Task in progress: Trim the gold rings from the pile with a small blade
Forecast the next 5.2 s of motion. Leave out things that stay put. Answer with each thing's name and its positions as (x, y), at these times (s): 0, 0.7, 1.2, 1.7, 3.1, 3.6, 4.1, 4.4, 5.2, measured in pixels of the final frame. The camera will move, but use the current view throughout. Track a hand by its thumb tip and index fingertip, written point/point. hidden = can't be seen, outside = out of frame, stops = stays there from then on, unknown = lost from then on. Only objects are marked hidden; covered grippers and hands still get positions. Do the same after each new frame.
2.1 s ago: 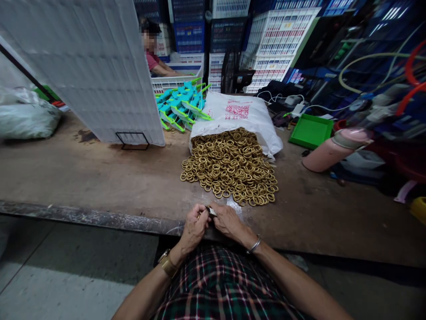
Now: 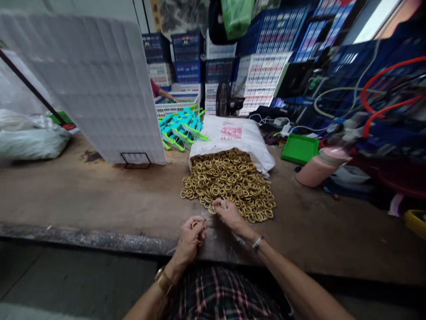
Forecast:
small blade with white-wrapped handle: (224, 204) (219, 214) (217, 215) (211, 226) (226, 213) (213, 199) (217, 197) (217, 203) (217, 218)
gold ring: (213, 209) (209, 222) (207, 222) (204, 224) hidden hidden hidden hidden hidden
right hand: (215, 208)/(212, 207) (209, 216)/(212, 221) (209, 216)/(209, 225) (215, 231)/(209, 228) (221, 213)/(219, 215) (214, 201)/(213, 194) (216, 198)/(216, 200) (208, 205)/(208, 209) (212, 219)/(211, 219)

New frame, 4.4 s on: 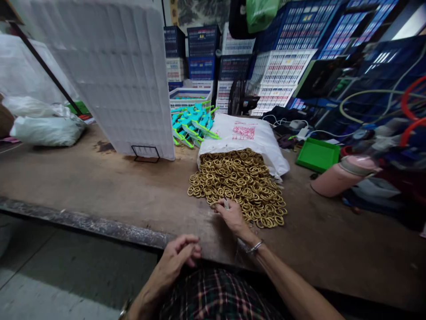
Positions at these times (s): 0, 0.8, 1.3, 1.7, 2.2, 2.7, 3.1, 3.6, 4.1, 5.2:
small blade with white-wrapped handle: (226, 204) (225, 218) (235, 218) (241, 225) (230, 221) stops
gold ring: (216, 208) (209, 210) (203, 188) (204, 189) (217, 187) hidden hidden hidden hidden hidden
left hand: (195, 243)/(199, 242) (211, 208)/(209, 213) (205, 189)/(203, 191) (206, 189)/(204, 190) (217, 187)/(216, 188) (226, 189)/(225, 191) (218, 184)/(216, 185) (203, 183)/(201, 184) unknown
right hand: (217, 205)/(216, 209) (219, 219)/(218, 219) (212, 222)/(210, 215) (217, 221)/(213, 217) (198, 231)/(188, 227) (190, 235)/(188, 239) (189, 235)/(194, 248) (189, 241)/(196, 254) (193, 246)/(201, 257) (179, 242)/(180, 256)

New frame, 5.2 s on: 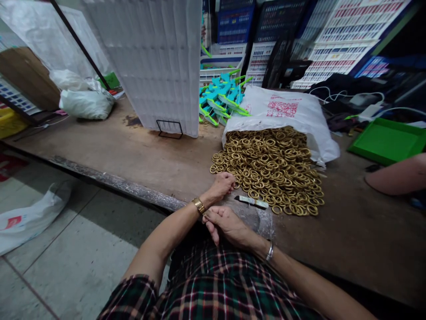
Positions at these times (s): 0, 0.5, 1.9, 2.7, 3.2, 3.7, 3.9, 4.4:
left hand: (235, 179)/(235, 182) (235, 179)/(234, 183) (230, 178)/(230, 181) (226, 177)/(227, 180) (224, 176)/(224, 178) (219, 173)/(218, 175) stops

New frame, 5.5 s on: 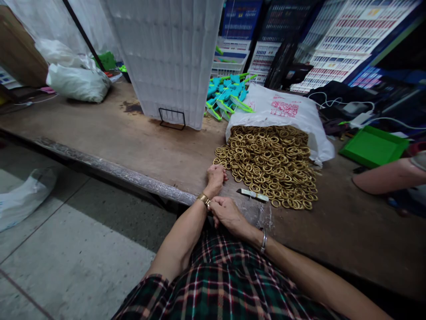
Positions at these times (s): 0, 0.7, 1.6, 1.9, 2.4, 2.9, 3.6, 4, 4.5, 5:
right hand: (211, 205)/(209, 211) (214, 203)/(213, 211) (215, 203)/(215, 211) (213, 204)/(213, 209) (210, 203)/(210, 205) (208, 203)/(209, 208) (207, 202)/(207, 206) (204, 198)/(206, 204) stops

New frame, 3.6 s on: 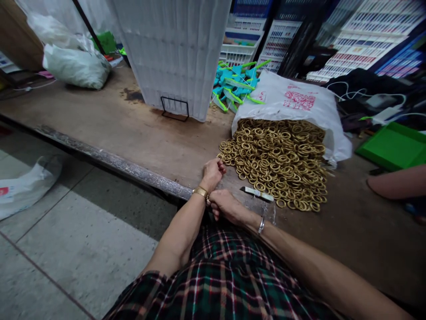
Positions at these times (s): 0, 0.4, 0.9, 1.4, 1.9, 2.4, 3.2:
right hand: (209, 199)/(209, 204) (206, 196)/(207, 202) (205, 194)/(208, 206) (205, 195)/(209, 206) (203, 194)/(210, 205) (203, 196)/(204, 197) (222, 189)/(223, 189)

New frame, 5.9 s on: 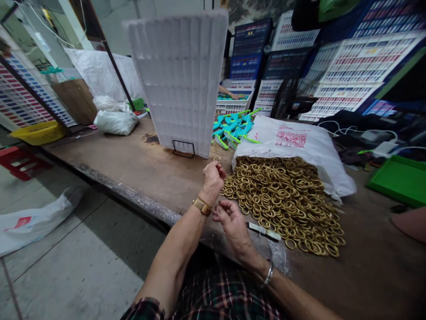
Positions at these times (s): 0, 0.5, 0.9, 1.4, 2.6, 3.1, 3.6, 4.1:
gold ring: (216, 160) (234, 153) (238, 152) hidden (214, 160) (214, 167) (214, 170) (208, 166)
left hand: (218, 162)/(217, 164) (236, 154)/(233, 157) (238, 153)/(237, 155) unknown
right hand: (217, 207)/(218, 203) (215, 205)/(202, 197) (213, 219)/(200, 206) (211, 213)/(198, 199) (213, 206)/(209, 211) (216, 212)/(219, 218) (214, 213)/(219, 216) (203, 238)/(196, 234)

